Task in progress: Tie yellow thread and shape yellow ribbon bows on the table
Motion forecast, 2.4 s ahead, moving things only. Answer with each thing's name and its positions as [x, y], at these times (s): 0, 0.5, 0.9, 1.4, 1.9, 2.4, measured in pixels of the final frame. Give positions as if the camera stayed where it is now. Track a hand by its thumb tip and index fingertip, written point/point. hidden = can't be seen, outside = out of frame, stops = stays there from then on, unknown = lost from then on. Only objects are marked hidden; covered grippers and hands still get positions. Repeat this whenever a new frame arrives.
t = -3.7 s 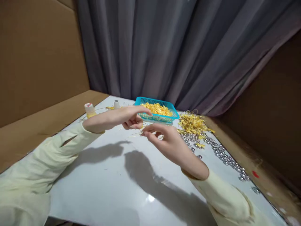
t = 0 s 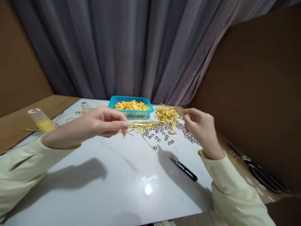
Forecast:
yellow thread spool: [42, 122] [91, 128] [116, 131] [118, 132] [107, 135] [103, 125]
thin yellow thread: [153, 122] hidden hidden hidden hidden [103, 142]
right hand: [184, 117]/[179, 116] [166, 137]/[160, 130] [178, 137]/[166, 136] [123, 136]/[127, 136] [114, 127]/[116, 131] [104, 122]/[110, 124]

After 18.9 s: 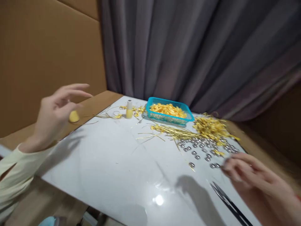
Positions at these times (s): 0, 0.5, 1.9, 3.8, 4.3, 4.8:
thin yellow thread: [222, 167] [228, 180] [223, 224] outside outside outside
left hand: [89, 108]/[97, 101] [240, 181]/[231, 193] [228, 224]/outside outside outside outside
right hand: [230, 160]/[223, 159] [239, 183]/[223, 178] [232, 221]/outside [242, 193]/[232, 174] outside/[257, 211] outside

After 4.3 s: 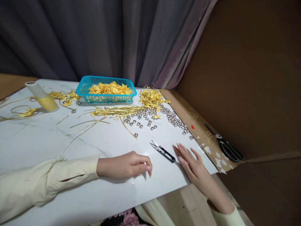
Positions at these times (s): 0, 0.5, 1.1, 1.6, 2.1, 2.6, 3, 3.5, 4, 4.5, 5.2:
thin yellow thread: [150, 170] [150, 169] [150, 170] [150, 169] [151, 169] [152, 167] [153, 166] [152, 162] stops
sewing needle: hidden hidden [180, 172] [181, 178] [171, 180] [156, 167] [157, 167] [156, 165] [153, 163] stops
left hand: [153, 168]/[149, 179] [152, 167]/[149, 177] [151, 169]/[149, 178] [152, 168]/[151, 178] [152, 167]/[152, 176] [154, 167]/[151, 174] [154, 164]/[152, 170] [152, 162]/[148, 168] [151, 161]/[147, 166] stops
right hand: [180, 159]/[174, 144] [184, 186]/[185, 171] [183, 172]/[175, 198] [179, 181]/[175, 191] [170, 183]/[167, 189] [157, 170]/[155, 177] [156, 170]/[154, 176] [155, 168]/[153, 174] [152, 166]/[150, 170] stops

